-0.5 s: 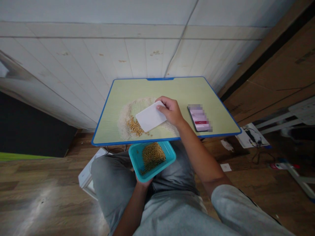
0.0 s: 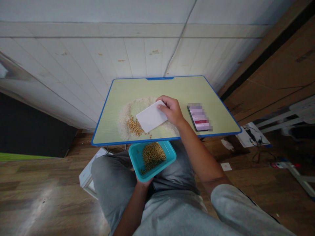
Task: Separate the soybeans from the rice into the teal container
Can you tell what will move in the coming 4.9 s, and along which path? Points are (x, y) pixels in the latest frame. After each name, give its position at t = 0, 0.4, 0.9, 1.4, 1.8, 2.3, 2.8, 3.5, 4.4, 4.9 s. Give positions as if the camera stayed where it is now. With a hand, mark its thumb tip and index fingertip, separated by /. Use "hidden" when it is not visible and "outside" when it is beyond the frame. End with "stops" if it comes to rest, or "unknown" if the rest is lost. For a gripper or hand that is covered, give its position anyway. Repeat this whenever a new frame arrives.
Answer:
white plastic scraper card: (152, 116) (153, 118) (154, 117) (153, 119) (153, 120) (155, 120) (152, 117) (159, 108) (156, 105) (153, 107)
right hand: (156, 106)/(156, 106) (157, 107)/(158, 107) (158, 106)/(159, 106) (156, 109)/(156, 109) (157, 109)/(157, 108) (158, 109)/(159, 109) (156, 107)/(157, 107) (166, 100)/(166, 100) (162, 98)/(161, 99) (159, 100)/(158, 100)

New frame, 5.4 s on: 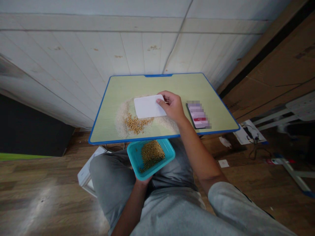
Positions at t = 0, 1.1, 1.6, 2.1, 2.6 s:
white plastic scraper card: (150, 106) (145, 111) (149, 113) (148, 118) (154, 114)
right hand: (155, 100)/(155, 99) (150, 105)/(150, 103) (152, 105)/(153, 103) (151, 108)/(152, 107) (157, 106)/(158, 104)

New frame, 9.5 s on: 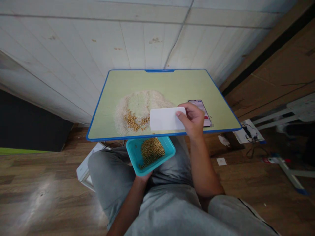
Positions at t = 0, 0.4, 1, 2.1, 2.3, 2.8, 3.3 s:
white plastic scraper card: (167, 119) (170, 121) (159, 130) (163, 125) (164, 124) (174, 119) (173, 111)
right hand: (174, 111)/(175, 112) (179, 118)/(179, 118) (169, 130)/(168, 129) (172, 125)/(171, 124) (173, 125)/(173, 123) (183, 119)/(183, 119) (182, 111)/(181, 110)

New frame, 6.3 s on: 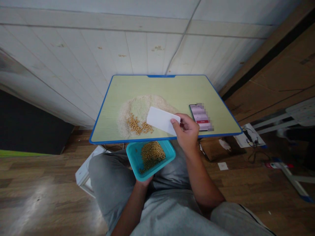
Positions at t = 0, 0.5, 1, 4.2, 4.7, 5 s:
white plastic scraper card: (163, 121) (163, 123) (165, 126) (160, 131) stops
right hand: (172, 120)/(171, 118) (172, 122)/(171, 120) (174, 124)/(173, 123) (169, 129)/(169, 129) (171, 129)/(170, 130) (171, 130)/(171, 130)

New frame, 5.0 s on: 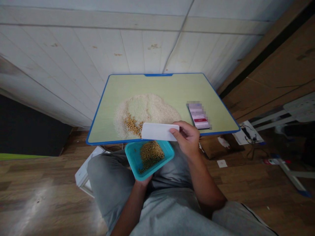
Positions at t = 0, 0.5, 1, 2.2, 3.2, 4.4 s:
white plastic scraper card: (160, 132) (165, 129) (159, 129) (159, 128) (155, 130) (151, 133)
right hand: (169, 129)/(169, 129) (173, 125)/(173, 124) (167, 128)/(167, 127) (168, 128)/(168, 126) (163, 128)/(163, 128) (159, 132)/(157, 132)

